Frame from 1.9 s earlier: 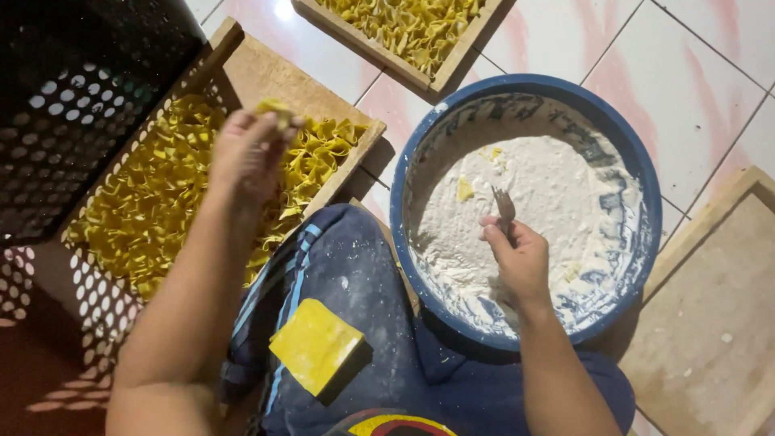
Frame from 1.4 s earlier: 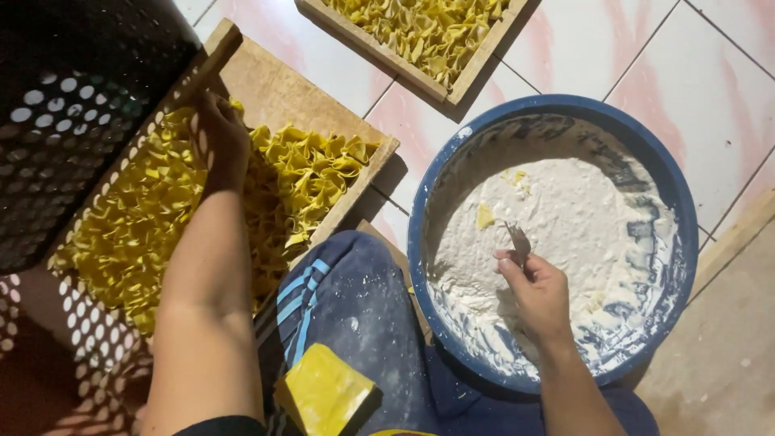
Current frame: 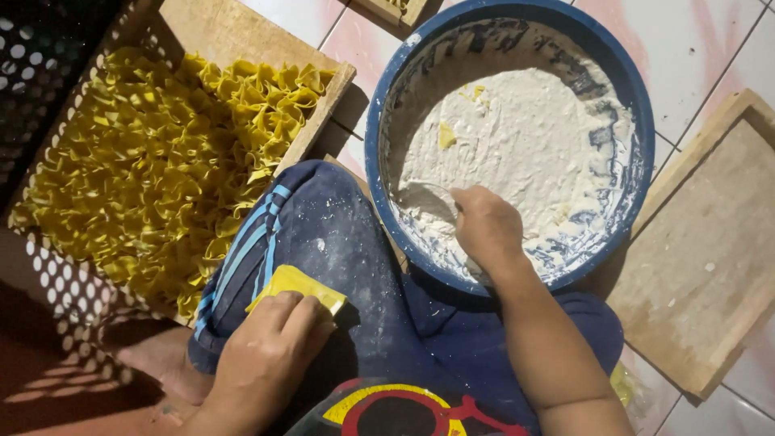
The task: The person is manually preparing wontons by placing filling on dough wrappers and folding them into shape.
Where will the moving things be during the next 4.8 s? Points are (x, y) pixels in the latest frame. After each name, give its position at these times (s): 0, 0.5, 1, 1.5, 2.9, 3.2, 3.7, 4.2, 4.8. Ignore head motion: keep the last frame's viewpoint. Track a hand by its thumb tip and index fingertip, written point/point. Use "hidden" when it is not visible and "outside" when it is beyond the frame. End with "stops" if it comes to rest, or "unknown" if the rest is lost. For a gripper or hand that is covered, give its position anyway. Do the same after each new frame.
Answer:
metal fork: (438, 194) (426, 206) (427, 195) (437, 187) (499, 203) (482, 218) (506, 173) (503, 177) (480, 207)
yellow wonton wrapper: (299, 294) (306, 301) (275, 268) (394, 185) (438, 198) (439, 206) (438, 195) (443, 197) (450, 217)
left hand: (326, 331)/(319, 315) (307, 319)/(304, 313) (223, 258)/(259, 239) (363, 165)/(378, 152) (418, 188)/(436, 190) (439, 207)/(437, 189) (436, 194)/(437, 179) (447, 206)/(446, 185) (457, 225)/(467, 190)
right hand: (466, 208)/(454, 194) (449, 221)/(438, 220) (445, 211)/(435, 206) (453, 208)/(447, 198) (453, 201)/(461, 197) (447, 208)/(452, 204) (484, 187)/(469, 175) (454, 216)/(461, 189) (450, 208)/(448, 209)

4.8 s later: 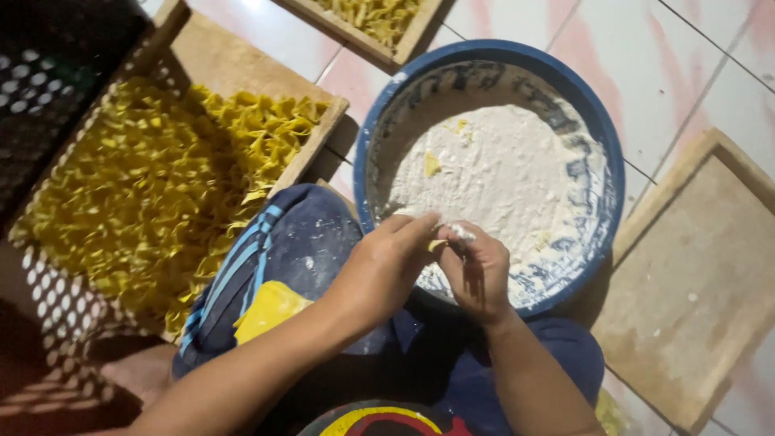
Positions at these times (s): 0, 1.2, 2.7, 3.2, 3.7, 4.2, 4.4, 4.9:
metal fork: (458, 235) (449, 186) (429, 247) (405, 249) (437, 239) (438, 239) (442, 251) (461, 266)
yellow wonton wrapper: (269, 311) (269, 311) (272, 268) (340, 250) (320, 226) (337, 243) (349, 246) (377, 271)
left hand: (435, 252)/(444, 219) (171, 80)/(155, 76) (227, 275)/(237, 267) (305, 245)/(319, 243) (268, 216)/(296, 206) (289, 223)/(319, 224) (311, 217)/(338, 230) (344, 230)/(363, 250)
right hand: (430, 236)/(429, 237) (433, 204)/(429, 194) (446, 257)/(444, 255) (424, 273)/(419, 259) (459, 259)/(452, 249) (468, 244)/(465, 251) (473, 259)/(463, 255) (463, 270)/(456, 259)

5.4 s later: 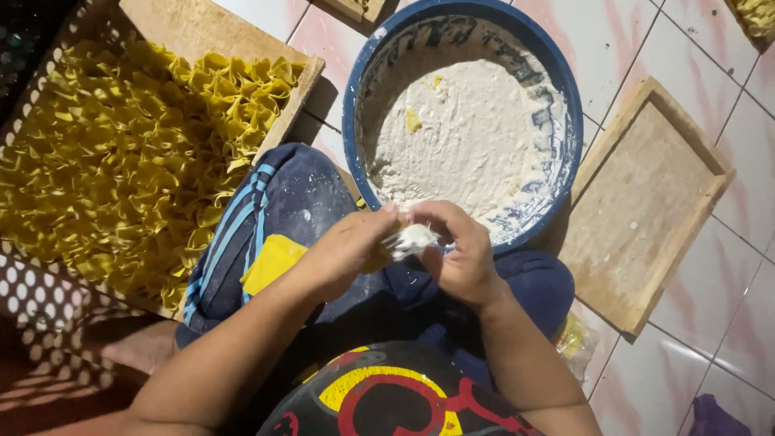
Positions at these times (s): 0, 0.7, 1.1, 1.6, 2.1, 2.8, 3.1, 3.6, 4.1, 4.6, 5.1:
metal fork: (414, 240) (419, 266) (453, 224) (430, 228) (393, 209) (391, 216) (391, 209) (417, 187) (410, 209) (414, 208) (342, 219)
yellow wonton wrapper: (385, 245) (402, 245) (416, 239) (419, 238) (276, 154) hidden hidden hidden hidden hidden hidden
yellow wonton wrapper: (272, 264) (272, 264) (272, 264) (272, 264) (272, 264) (272, 264) (272, 264) (286, 268) (293, 275) (256, 228) (285, 247)
left hand: (390, 205)/(403, 244) (404, 247)/(404, 226) (410, 237)/(414, 224) (409, 246)/(419, 228) (284, 164)/(278, 152) (83, 22)/(79, 22) (116, 29)/(100, 22) (280, 306)/(289, 291) (285, 306)/(294, 291) (211, 208)/(244, 204) (247, 228)/(258, 207)
right hand: (411, 245)/(411, 217) (402, 253)/(405, 236) (441, 236)/(442, 222) (419, 239)/(426, 225) (400, 218)/(398, 202) (411, 225)/(398, 206) (413, 221)/(398, 199) (441, 200)/(434, 194) (430, 214)/(420, 216) (431, 223)/(423, 215) (326, 267)/(336, 232)

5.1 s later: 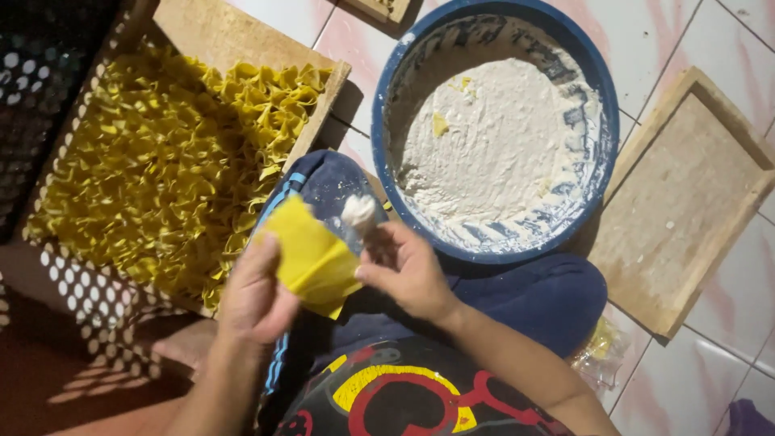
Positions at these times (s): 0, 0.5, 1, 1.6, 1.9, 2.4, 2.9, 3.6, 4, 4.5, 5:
metal fork: (366, 225) (351, 231) (394, 233) (409, 247) (411, 255) (451, 200) (423, 216) (431, 209) (420, 213) (434, 191) (445, 207)
yellow wonton wrapper: (310, 252) (338, 230) (352, 222) (368, 242) (393, 231) (408, 227) (412, 226) (261, 73) (292, 47) (291, 64) (291, 64)
yellow wonton wrapper: (327, 304) (327, 304) (327, 304) (327, 304) (327, 304) (327, 304) (327, 304) (327, 304) (327, 304) (327, 304) (316, 260)
left hand: (274, 235)/(283, 214) (299, 214)/(330, 202) (297, 193)/(341, 184) (359, 201)/(393, 205) (398, 239)/(408, 218) (398, 224)/(402, 209) (403, 247)/(409, 214) (269, 73)/(259, 67) (289, 44)/(285, 43) (283, 67)/(275, 37) (309, 309)/(314, 296)
right hand: (350, 273)/(360, 238) (373, 240)/(369, 229) (390, 234)/(391, 212) (402, 238)/(397, 236) (406, 244)/(400, 242) (431, 225)/(426, 212) (411, 227)/(414, 224) (434, 207)/(433, 202) (430, 211)/(422, 204) (441, 197)/(437, 189) (469, 219)/(462, 220)

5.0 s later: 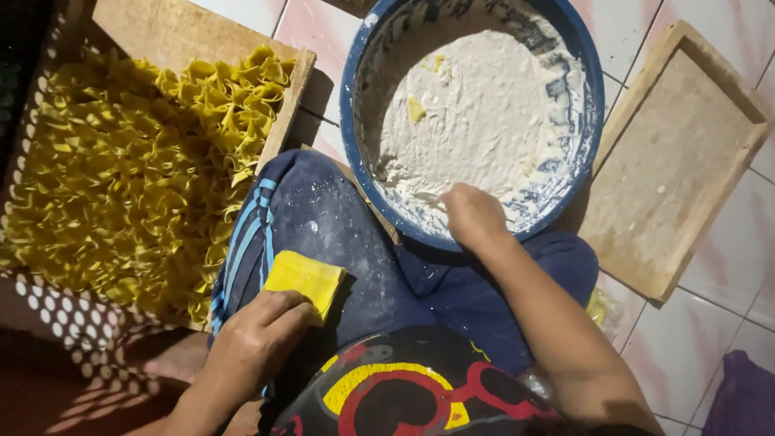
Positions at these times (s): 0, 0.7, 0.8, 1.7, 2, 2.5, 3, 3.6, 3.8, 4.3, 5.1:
metal fork: (432, 200) (441, 215) (431, 215) (431, 269) (422, 268) (428, 265) (472, 226) (419, 253) (402, 237) (422, 202) (437, 197)
yellow wonton wrapper: (304, 283) (313, 260) (330, 244) (401, 238) (408, 237) (404, 251) (418, 247) (427, 230) (410, 222) (207, 43) (227, 61)
left hand: (305, 327)/(309, 312) (283, 273)/(287, 251) (304, 246)/(310, 230) (362, 211)/(390, 224) (403, 215)/(423, 239) (405, 251)/(410, 227) (414, 248)/(415, 230) (418, 268)/(422, 258) (406, 255)/(414, 221) (211, 46)/(199, 41) (242, 226)/(241, 223)
right hand: (458, 210)/(450, 211) (460, 224)/(453, 219) (455, 229)/(446, 218) (432, 250)/(427, 248) (421, 257)/(415, 239) (425, 254)/(418, 253) (445, 241)/(444, 240) (428, 245)/(426, 240) (421, 237)/(406, 236) (422, 199)/(424, 195) (456, 200)/(446, 186)

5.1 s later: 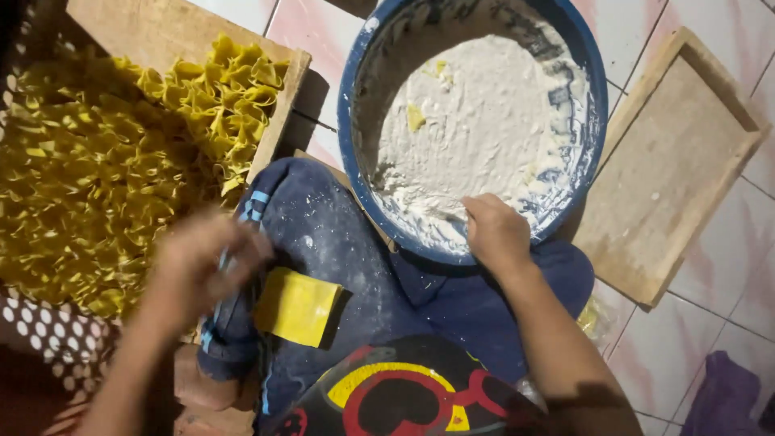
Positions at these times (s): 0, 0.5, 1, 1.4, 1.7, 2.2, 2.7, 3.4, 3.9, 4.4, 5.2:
metal fork: (454, 212) (455, 220) (459, 232) (439, 210) (427, 227) (431, 246) (444, 283) (441, 294) (451, 230) (390, 242) (421, 223)
yellow wonton wrapper: (298, 306) (314, 313) (293, 277) (348, 249) (369, 235) (379, 224) (419, 251) (422, 261) (419, 260) (399, 246) (193, 29)
left hand: (261, 246)/(261, 244) (325, 358)/(333, 342) (263, 278)/(276, 256) (301, 251)/(325, 261) (343, 225)/(352, 207) (337, 218)/(361, 210) (427, 226)/(435, 243) (430, 275)/(431, 252) (418, 273)/(416, 253) (385, 272)/(396, 248) (187, 35)/(184, 36)
right hand: (473, 217)/(464, 202) (480, 227)/(471, 226) (476, 243)/(469, 237) (452, 224)/(445, 220) (452, 251)/(444, 239) (461, 261)/(458, 253) (447, 289)/(440, 263) (444, 279)/(437, 284) (443, 254)/(436, 256) (393, 253)/(389, 253) (434, 228)/(431, 216)

